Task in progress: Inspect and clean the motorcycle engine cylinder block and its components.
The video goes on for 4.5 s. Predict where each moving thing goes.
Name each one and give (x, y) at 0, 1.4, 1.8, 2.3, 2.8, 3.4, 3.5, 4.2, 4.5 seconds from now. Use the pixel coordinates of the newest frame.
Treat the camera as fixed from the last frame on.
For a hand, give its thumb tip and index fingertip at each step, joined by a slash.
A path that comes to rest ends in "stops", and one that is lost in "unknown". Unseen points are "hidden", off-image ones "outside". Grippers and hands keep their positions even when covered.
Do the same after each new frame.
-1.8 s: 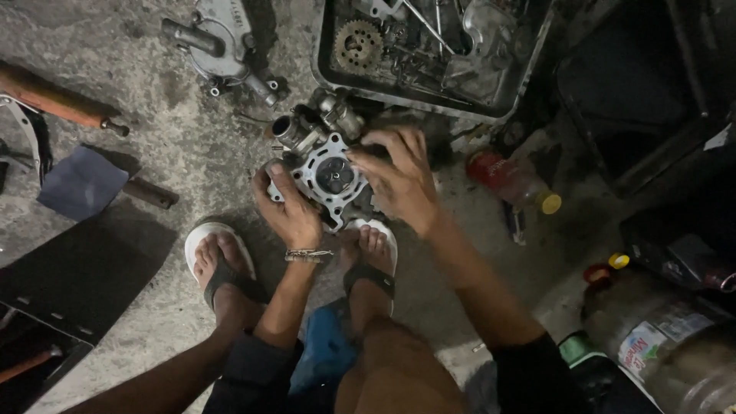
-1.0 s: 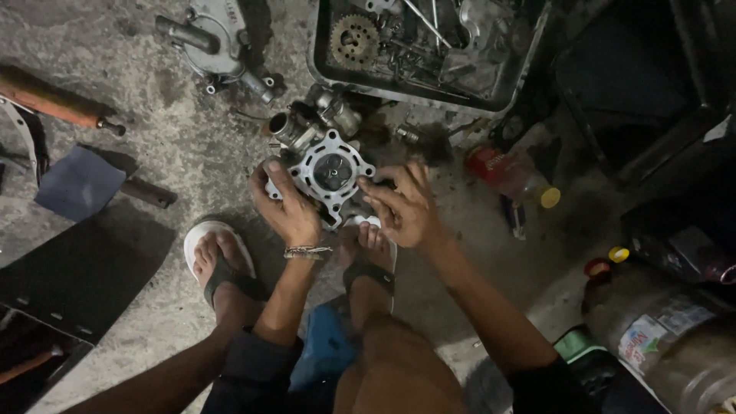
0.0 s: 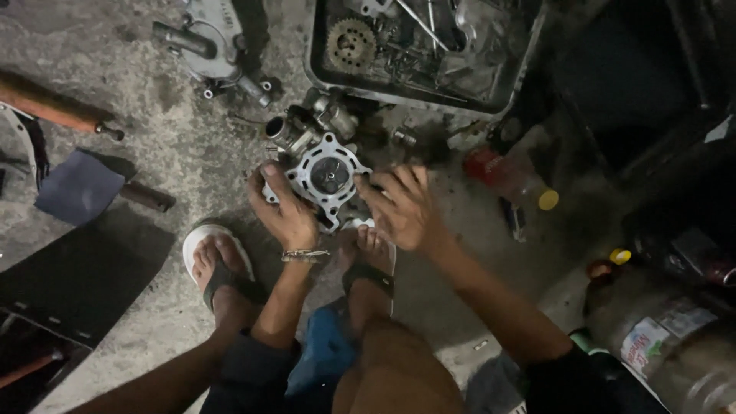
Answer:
small folded sandpaper piece: (370, 183) (385, 185) (359, 199) (364, 189) (376, 182) (373, 180) (372, 183) (369, 204) (376, 199)
left hand: (268, 164)/(267, 166) (266, 172)/(263, 173) (266, 167)/(269, 169) (262, 170)/(251, 173) (268, 164)/(263, 164) (267, 172)/(260, 168) (267, 165)/(260, 168) (269, 169)/(268, 167) (268, 169)/(270, 167)
right hand: (379, 218)/(352, 185) (374, 193)/(370, 176) (350, 216)/(340, 199) (361, 221)/(343, 190) (379, 223)/(357, 188) (382, 196)/(368, 184) (427, 178)/(427, 163) (347, 201)/(353, 196) (359, 186)/(368, 193)

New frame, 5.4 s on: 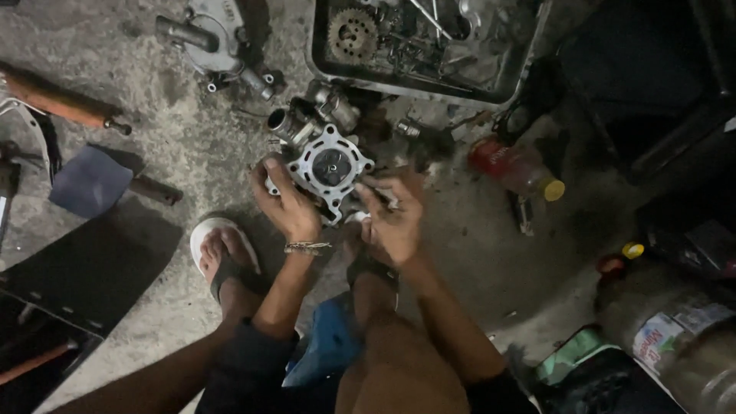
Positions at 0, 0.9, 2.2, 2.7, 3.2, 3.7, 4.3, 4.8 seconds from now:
small folded sandpaper piece: (377, 193) (363, 197) (361, 196) (362, 184) (371, 154) (360, 121) (358, 139) (356, 139)
right hand: (367, 194)/(365, 181) (329, 187)/(384, 147) (334, 189)/(381, 157) (330, 182)/(366, 155) (344, 156)/(370, 165) (329, 129)/(357, 123) (331, 137)/(347, 129) (330, 140)/(354, 140)

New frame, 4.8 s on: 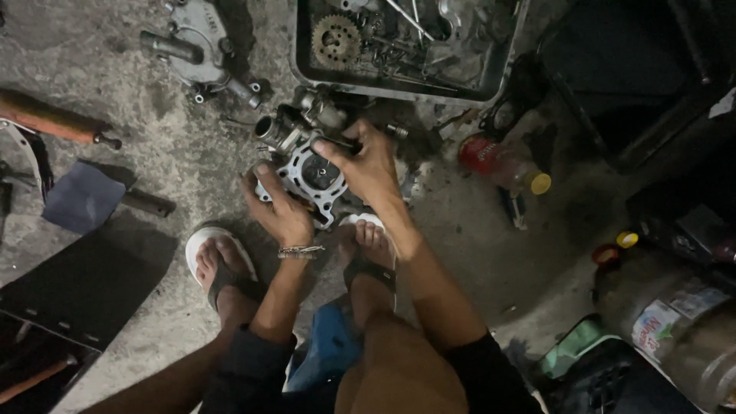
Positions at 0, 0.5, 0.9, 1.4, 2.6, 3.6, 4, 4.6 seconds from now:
small folded sandpaper piece: (343, 144) (363, 159) (371, 162) (358, 154) (323, 151) (320, 154) (348, 144) (311, 163)
left hand: (255, 165)/(255, 167) (259, 171)/(261, 169) (254, 171)/(250, 174) (257, 171)/(255, 171) (240, 179)/(243, 161) (245, 173)/(242, 158) (248, 180)/(252, 167) (252, 185)/(251, 179)
right hand: (317, 145)/(342, 145) (352, 171)/(346, 143) (349, 166)/(356, 154) (334, 149)/(357, 151) (294, 155)/(334, 93) (293, 151)/(319, 128) (330, 132)/(333, 133) (278, 160)/(306, 157)

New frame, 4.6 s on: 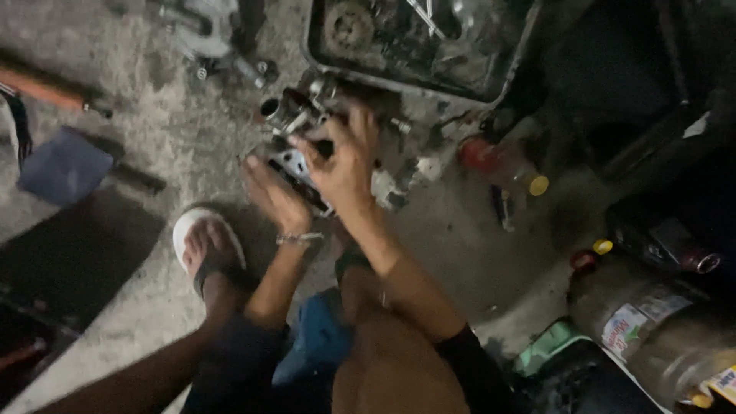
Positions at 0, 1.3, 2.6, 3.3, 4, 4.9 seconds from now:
silver engine cylinder head: (304, 159) (305, 149) (313, 159) (308, 160) (310, 158) (322, 159)
small folded sandpaper piece: (321, 147) (316, 171) (325, 187) (321, 181) (316, 182) (350, 190)
left hand: (252, 167)/(249, 161) (239, 157)/(244, 145) (238, 165)/(255, 144) (239, 159)/(244, 153) (243, 166)/(245, 153) (247, 163)/(248, 154)
right hand: (289, 141)/(315, 141) (285, 160)/(319, 163) (303, 179)/(329, 181) (295, 173)/(320, 177) (305, 191)/(317, 181) (352, 185)/(350, 188)

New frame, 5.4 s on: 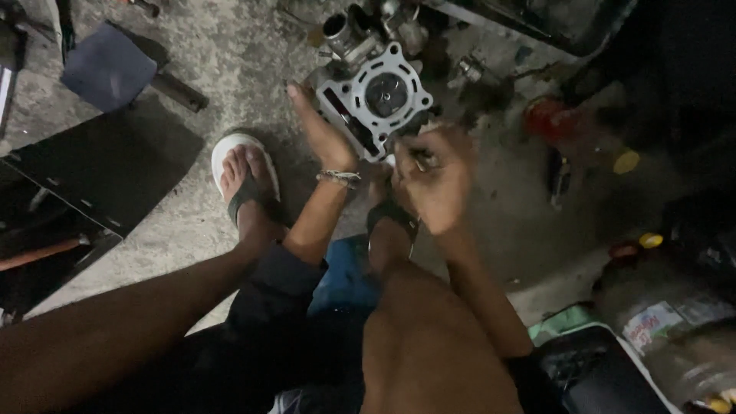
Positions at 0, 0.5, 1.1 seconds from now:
small folded sandpaper piece: (416, 156) (457, 147) (509, 135)
left hand: (288, 82)/(298, 80) (289, 91)/(325, 98) (255, 80)/(300, 79)
right hand: (398, 139)/(406, 144) (331, 90)/(331, 91) (519, 125)/(518, 132)

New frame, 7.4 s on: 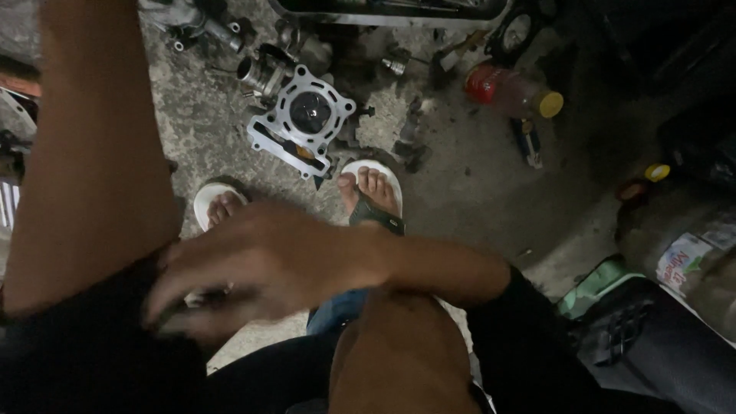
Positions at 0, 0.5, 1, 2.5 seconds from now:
worn gray sandpaper strip: (409, 133) (409, 133) (405, 151) (334, 115)
right hand: (185, 323)/(162, 309) (450, 144)/(447, 142) (393, 160)/(400, 141) (340, 121)/(339, 116)

